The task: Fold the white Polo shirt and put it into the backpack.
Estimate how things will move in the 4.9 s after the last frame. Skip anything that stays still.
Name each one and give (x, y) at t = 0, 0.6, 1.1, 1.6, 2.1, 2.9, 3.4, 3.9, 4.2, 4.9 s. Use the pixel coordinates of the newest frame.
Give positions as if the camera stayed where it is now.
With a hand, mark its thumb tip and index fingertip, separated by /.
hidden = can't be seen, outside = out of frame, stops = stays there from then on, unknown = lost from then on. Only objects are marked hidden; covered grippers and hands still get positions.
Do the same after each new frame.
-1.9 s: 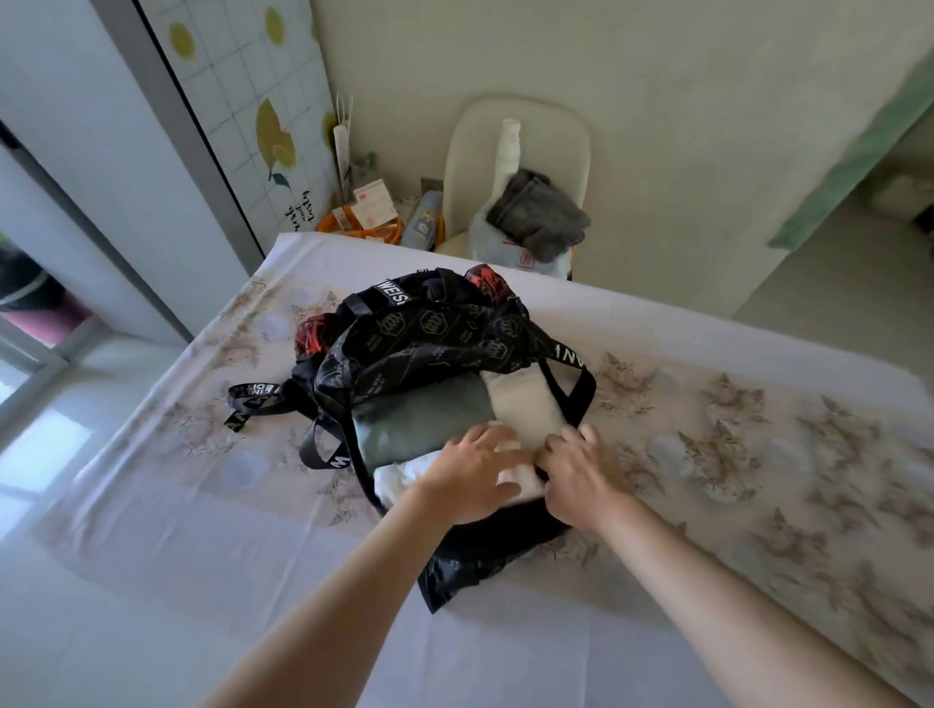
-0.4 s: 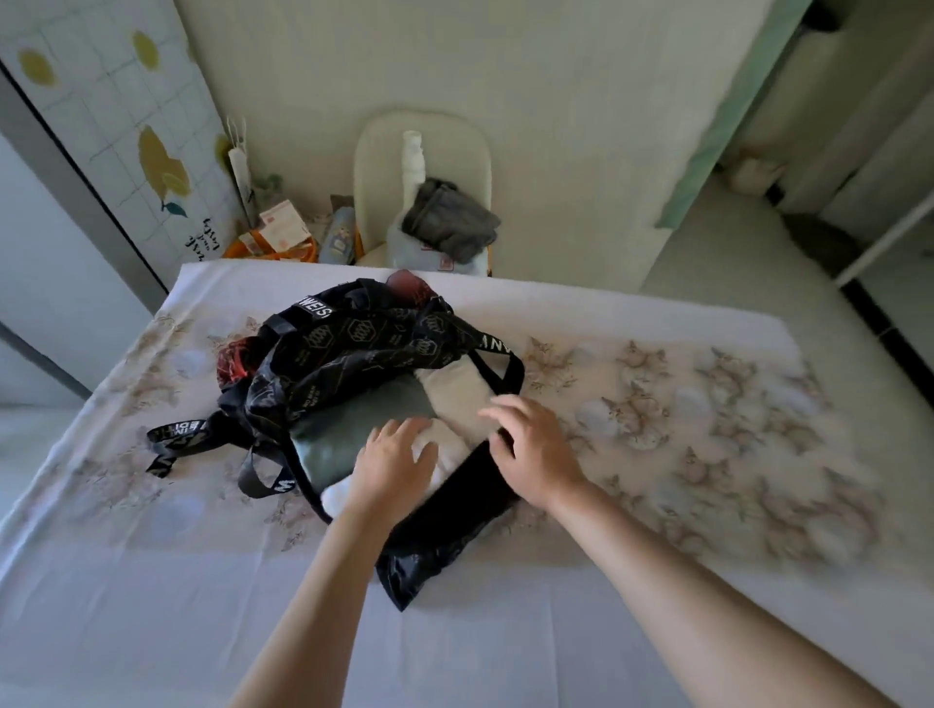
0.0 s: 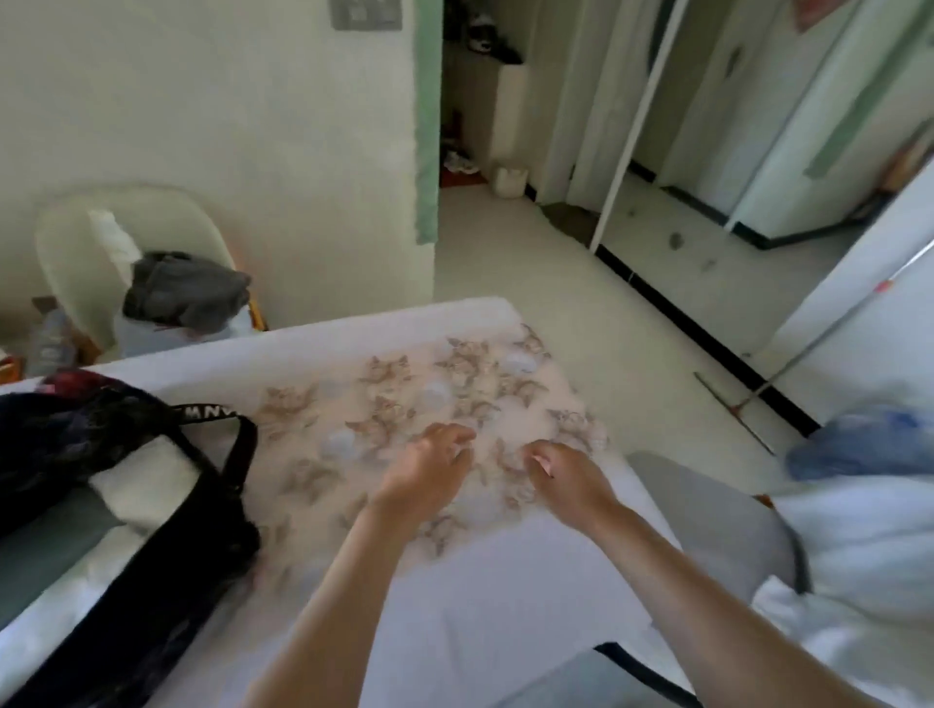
white polo shirt with red placket trim: hidden hidden hidden outside outside outside outside (824, 406) (586, 349) (486, 478)
cream collared shirt: (861, 569) (861, 569) (886, 599) (897, 576) (896, 544) (902, 560) (932, 534) (747, 363) (545, 371) (467, 444)
left hand: (468, 448)/(476, 434) outside outside outside outside outside outside (738, 311)/(805, 304) (478, 251)/(515, 242) (413, 443)/(410, 418)
right hand: (527, 459)/(518, 460) outside outside outside outside outside outside (840, 364)/(821, 338) (586, 276)/(579, 272) (474, 438)/(451, 407)

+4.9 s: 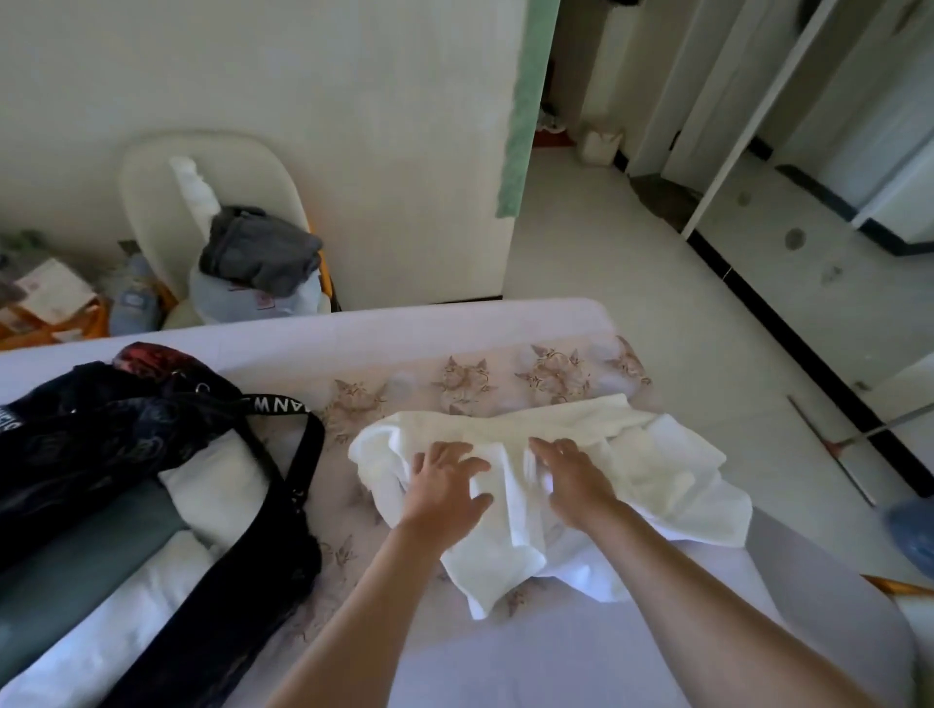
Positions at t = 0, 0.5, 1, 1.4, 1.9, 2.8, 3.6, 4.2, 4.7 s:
white polo shirt with red placket trim: (581, 562) (587, 504) (587, 504) (587, 504) (523, 447) (528, 463) (455, 520) hidden hidden
cream collared shirt: (540, 474) (523, 435) (497, 417) (478, 337) (378, 478) stops
left hand: (492, 492)/(490, 457) (476, 425)/(484, 431) (471, 406)/(474, 405) (418, 358)/(399, 351) (419, 459)/(413, 419) (383, 419)/(387, 427) (350, 335)/(353, 341) (530, 186)/(581, 68) (593, 257)/(575, 362)
right hand: (559, 487)/(534, 443) (540, 424)/(518, 401) (514, 399)/(517, 406) (536, 323)/(537, 321) (497, 415)/(498, 367) (523, 389)/(535, 366) (514, 329)/(492, 329) (724, 126)/(681, 151) outside

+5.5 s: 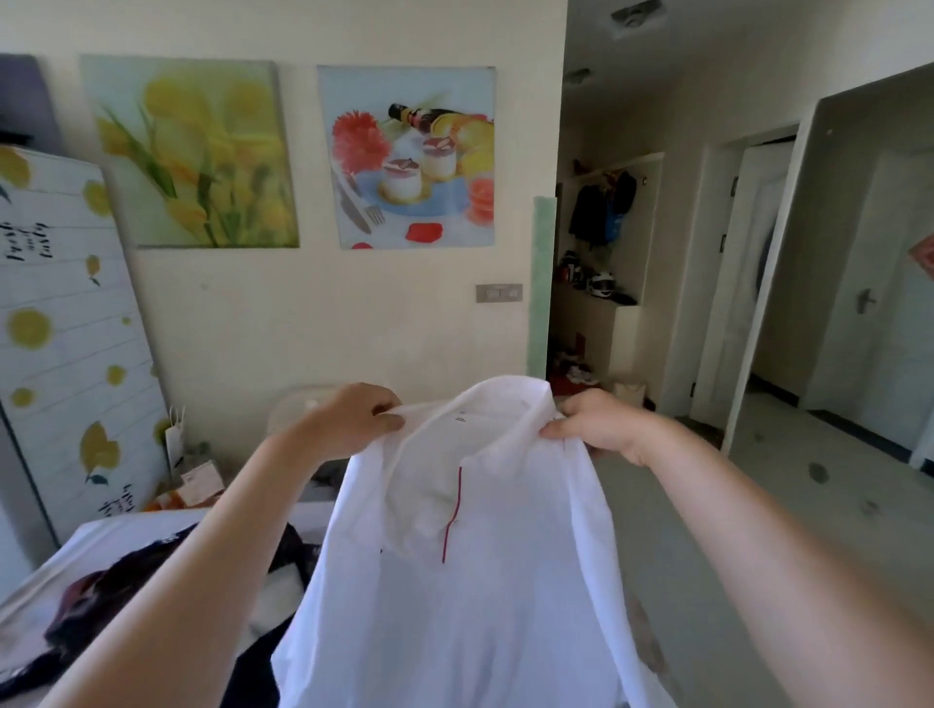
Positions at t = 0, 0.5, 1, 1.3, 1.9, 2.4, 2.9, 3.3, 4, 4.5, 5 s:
white polo shirt with red placket trim: (467, 569) (448, 629) (453, 654) (448, 664) (443, 649) (444, 638) (437, 645) (438, 627) (440, 624) (436, 681) outside
left hand: (398, 418)/(392, 425) (402, 500)/(405, 496) (420, 617)/(416, 599) (385, 620)/(389, 619) (384, 588)/(382, 586) (396, 590)/(404, 565) outside (392, 685)/(395, 693) outside/(396, 692) outside outside
right hand: (534, 432)/(541, 435) (514, 497)/(511, 505) (489, 614)/(497, 590) (491, 632)/(502, 633) (498, 599)/(499, 615) (501, 595)/(501, 572) outside (514, 675)/(510, 670) outside outside outside

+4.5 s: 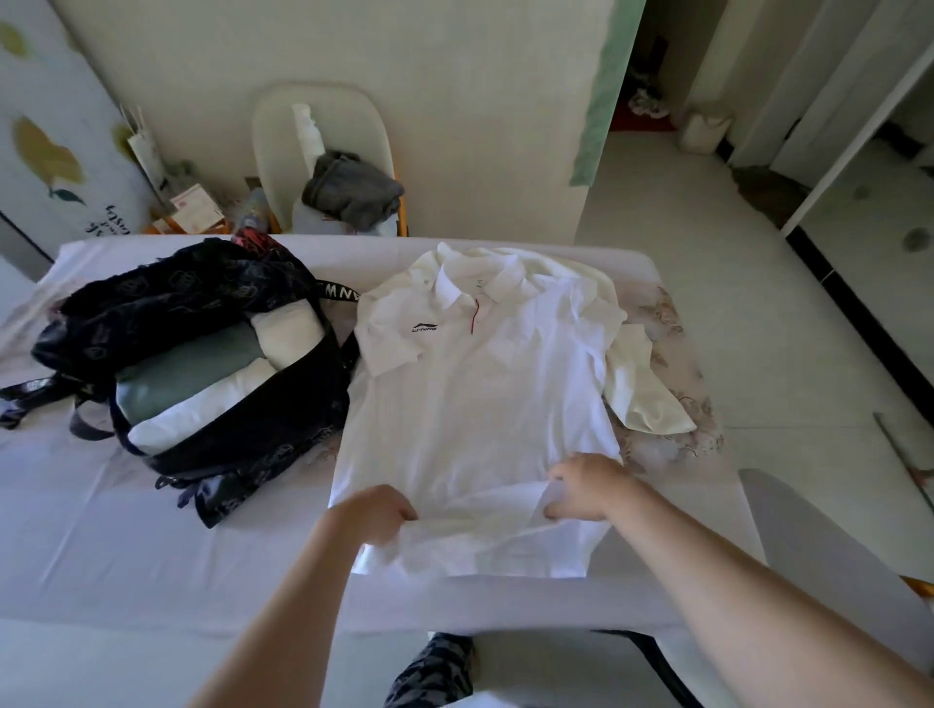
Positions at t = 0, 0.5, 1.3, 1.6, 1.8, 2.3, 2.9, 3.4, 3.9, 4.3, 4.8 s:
white polo shirt with red placket trim: (474, 423) (492, 472) (460, 420) (461, 401) (473, 399) (510, 408) (519, 403) (526, 398) (519, 412) (499, 392) (473, 394)
left hand: (382, 521)/(415, 525) (436, 471)/(457, 469) (362, 347)/(369, 343) (337, 305)/(339, 296) (421, 308)/(439, 287) (519, 318)/(514, 311) (603, 328)/(589, 320) (584, 298)/(586, 297) (587, 334)/(598, 315) (497, 310)/(513, 302) (349, 335)/(382, 329)
right hand: (545, 515)/(555, 485) (537, 483)/(533, 492) (447, 309)/(449, 308) (436, 283)/(435, 266) (485, 305)/(470, 288) (601, 330)/(615, 339) (580, 355)/(605, 342) (619, 373)/(619, 360) (582, 382)/(583, 359) (534, 344)/(526, 336) (382, 363)/(388, 364)

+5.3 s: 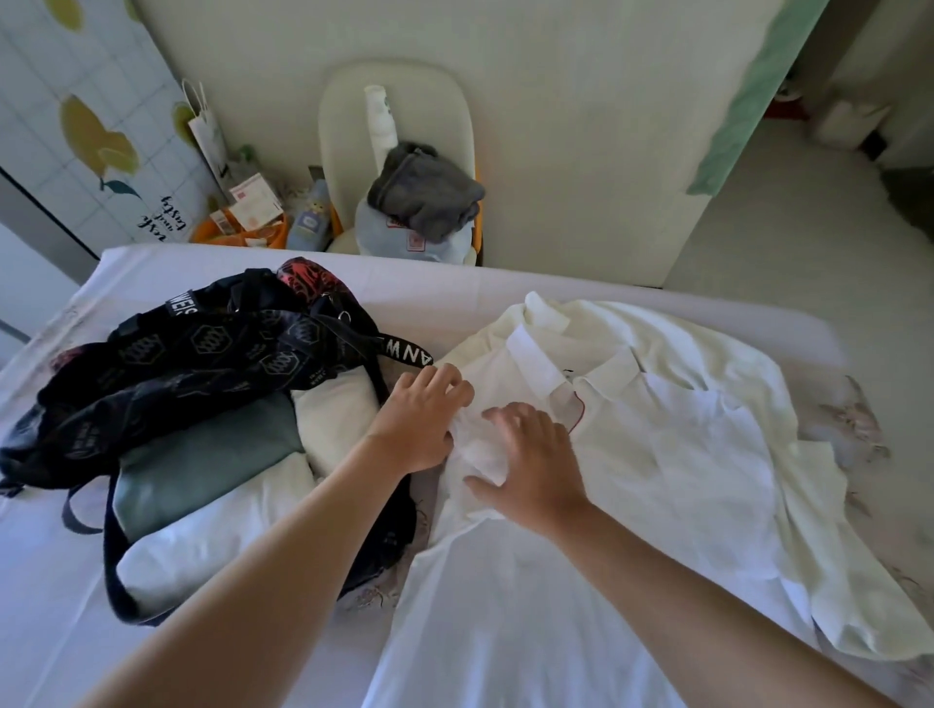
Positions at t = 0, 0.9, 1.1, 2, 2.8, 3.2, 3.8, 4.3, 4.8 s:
white polo shirt with red placket trim: (598, 540) (588, 521) (594, 525) (582, 682) outside outside (612, 530) (588, 471) (589, 482)
left hand: (441, 433)/(462, 402) (469, 420)/(483, 412) (469, 433)/(464, 388) outside outside outside/(686, 681) (539, 443)/(565, 446) (650, 579)/(648, 524) (600, 640)/(603, 582)
right hand: (477, 474)/(492, 421) (516, 427)/(506, 417) (516, 470)/(511, 444) outside outside (841, 672)/(858, 690) (800, 451)/(819, 488) (689, 581)/(671, 499) (719, 588)/(677, 547)

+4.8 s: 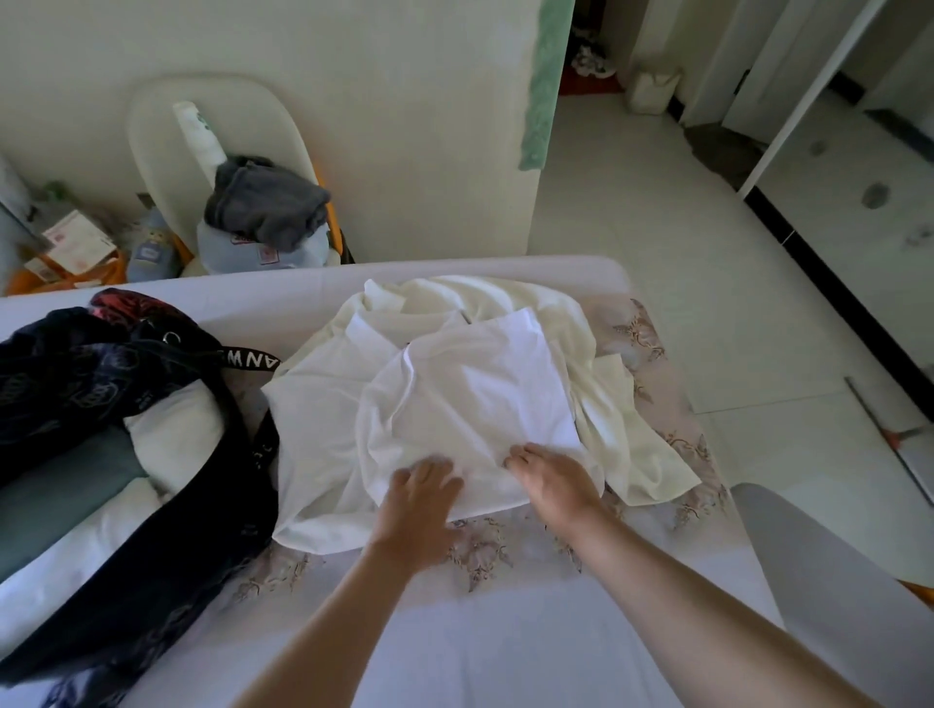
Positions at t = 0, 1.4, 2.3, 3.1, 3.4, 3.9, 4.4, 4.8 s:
white polo shirt with red placket trim: (430, 431) (518, 631) (473, 597) (484, 639) (478, 647) (477, 626) (477, 623) (481, 601)
left hand: (455, 556)/(454, 510) outside/(428, 679) (319, 547)/(311, 508) outside outside outside/(323, 663) (421, 497)/(437, 469) (406, 464)/(415, 440)
right hand: (543, 485)/(510, 464) (507, 612)/(475, 572) (454, 466)/(466, 454) outside/(382, 702) outside (465, 665)/(466, 602) (547, 480)/(523, 444) (583, 444)/(579, 433)

